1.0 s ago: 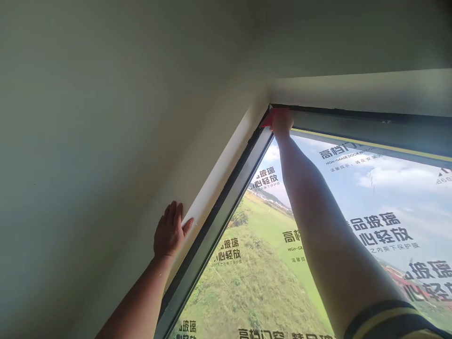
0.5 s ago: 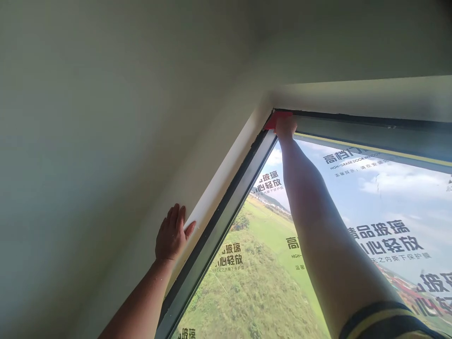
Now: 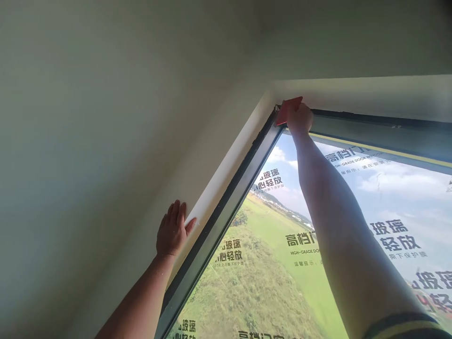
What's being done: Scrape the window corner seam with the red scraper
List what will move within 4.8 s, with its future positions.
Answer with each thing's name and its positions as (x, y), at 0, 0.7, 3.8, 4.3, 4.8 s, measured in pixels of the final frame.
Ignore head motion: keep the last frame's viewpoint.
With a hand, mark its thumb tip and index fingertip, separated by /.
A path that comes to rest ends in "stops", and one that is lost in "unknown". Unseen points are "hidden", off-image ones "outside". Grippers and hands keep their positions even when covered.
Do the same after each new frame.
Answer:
red plastic scraper: (287, 111) (281, 123) hidden hidden hidden
right hand: (292, 108)/(289, 111) (264, 126)/(265, 122) unknown

